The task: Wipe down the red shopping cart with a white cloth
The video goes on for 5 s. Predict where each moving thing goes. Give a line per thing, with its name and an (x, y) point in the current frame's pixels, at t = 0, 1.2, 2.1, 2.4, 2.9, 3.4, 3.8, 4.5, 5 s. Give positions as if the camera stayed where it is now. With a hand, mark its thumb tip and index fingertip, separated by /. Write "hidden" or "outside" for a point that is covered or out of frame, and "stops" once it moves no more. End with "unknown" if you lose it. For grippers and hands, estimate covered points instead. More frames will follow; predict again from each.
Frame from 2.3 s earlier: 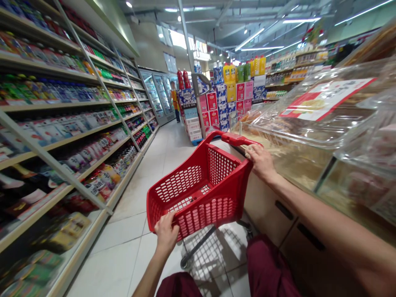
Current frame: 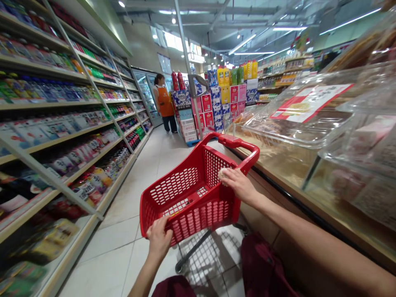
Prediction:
red shopping cart: (196, 191) (198, 187) (194, 189) (198, 188) (203, 187) (202, 187) stops
white cloth: (223, 174) (202, 189) (197, 200) (142, 230) (162, 219) (148, 222) (166, 216) (158, 218) (153, 225)
left hand: (167, 229)/(171, 217) (176, 221)/(174, 204) (187, 209)/(192, 198) (146, 233)/(151, 220) (163, 224)/(162, 214) (145, 234)/(149, 223) (169, 226)/(171, 215) (157, 222)/(159, 212) (158, 226)/(161, 213)
right hand: (235, 172)/(227, 170) (207, 198)/(198, 188) (215, 194)/(207, 186) (216, 195)/(209, 187) (220, 196)/(213, 186) (219, 198)/(213, 188) (219, 198)/(212, 188) (216, 197)/(210, 189) (217, 201)/(210, 192)

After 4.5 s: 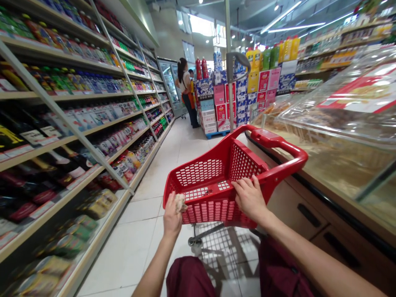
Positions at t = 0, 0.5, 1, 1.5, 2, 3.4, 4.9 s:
white cloth: (180, 202) (175, 207) (179, 212) (199, 204) (203, 203) (185, 206) (213, 202)
left hand: (179, 206)/(181, 197) (180, 209)/(183, 198) (176, 213)/(176, 201) (192, 207)/(193, 196) (197, 207)/(199, 196) (188, 207)/(190, 195) (205, 205)/(207, 193)

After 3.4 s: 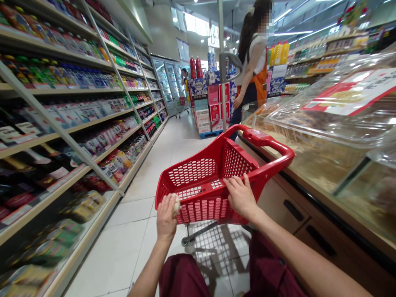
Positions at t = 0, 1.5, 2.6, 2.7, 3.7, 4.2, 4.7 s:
white cloth: (176, 205) (205, 200) (196, 200) (179, 205) (185, 204) (175, 206) (191, 201)
left hand: (179, 206)/(181, 194) (197, 203)/(199, 191) (188, 205)/(193, 193) (177, 208)/(180, 195) (185, 204)/(188, 192) (172, 208)/(175, 196) (182, 207)/(187, 193)

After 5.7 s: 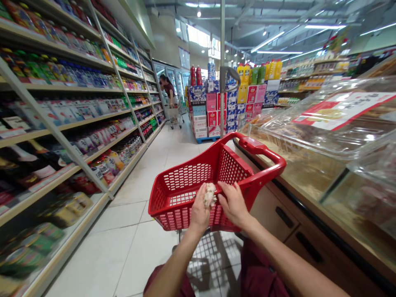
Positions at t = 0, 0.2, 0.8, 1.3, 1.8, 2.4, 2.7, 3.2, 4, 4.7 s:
red shopping cart: (207, 185) (206, 183) (207, 183) (204, 185) (198, 186) (200, 182) (200, 183) (208, 179) stops
white cloth: (210, 196) (214, 193) (240, 175) (261, 162) (253, 155) (210, 186) (209, 197) (227, 196) (238, 194) (239, 214)
left hand: (209, 200)/(207, 185) (214, 204)/(207, 185) (181, 204)/(180, 199) (177, 208)/(176, 208) (179, 214)/(178, 213) (194, 222)/(191, 221) (205, 224)/(201, 213) (195, 206)/(197, 205) (200, 202)/(200, 201) (199, 202)/(199, 201)
right hand: (220, 196)/(216, 183) (210, 198)/(213, 180) (237, 180)/(233, 175) (260, 170)/(253, 163) (248, 164)/(243, 160) (216, 191)/(208, 185) (212, 207)/(204, 200) (227, 204)/(221, 197) (239, 205)/(231, 195) (245, 223)/(237, 207)

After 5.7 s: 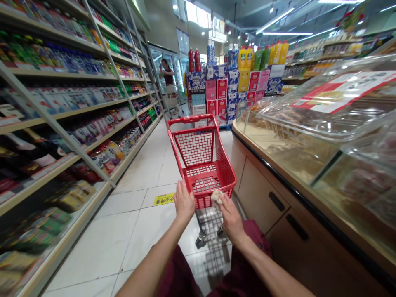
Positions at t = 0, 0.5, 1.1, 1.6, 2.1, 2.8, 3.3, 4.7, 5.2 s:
red shopping cart: (202, 167) (200, 168) (195, 164) (194, 162) (195, 165) (200, 164) stops
white cloth: (217, 197) (218, 205) (223, 182) (235, 175) (215, 190) (204, 185) (209, 184) (209, 186) (226, 176)
left hand: (191, 193)/(188, 183) (215, 206)/(213, 198) (210, 197)/(212, 191) (196, 199)/(202, 191) (197, 198)/(203, 192) (191, 197)/(198, 182) (196, 200)/(202, 187) (196, 208)/(200, 190) (196, 208)/(200, 191)
right hand: (223, 214)/(214, 204) (230, 207)/(220, 196) (230, 195)/(223, 181) (235, 195)/(231, 180) (224, 204)/(216, 192) (211, 200)/(202, 190) (218, 191)/(210, 183) (219, 194)/(211, 183) (224, 191)/(217, 180)

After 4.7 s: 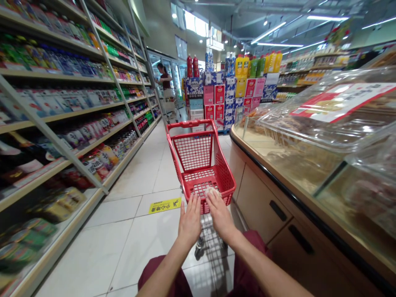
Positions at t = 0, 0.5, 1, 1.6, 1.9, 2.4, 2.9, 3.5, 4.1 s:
white cloth: (210, 193) (227, 183) (220, 188) (229, 184) (216, 189) (228, 185) (212, 194) (229, 188) (231, 185)
right hand: (220, 202)/(211, 190) (225, 198)/(218, 186) (224, 200)/(216, 188) (227, 200)/(220, 188) (224, 201)/(216, 190) (226, 200)/(219, 188) (221, 203)/(213, 191) (230, 201)/(223, 188) (231, 202)/(223, 187)

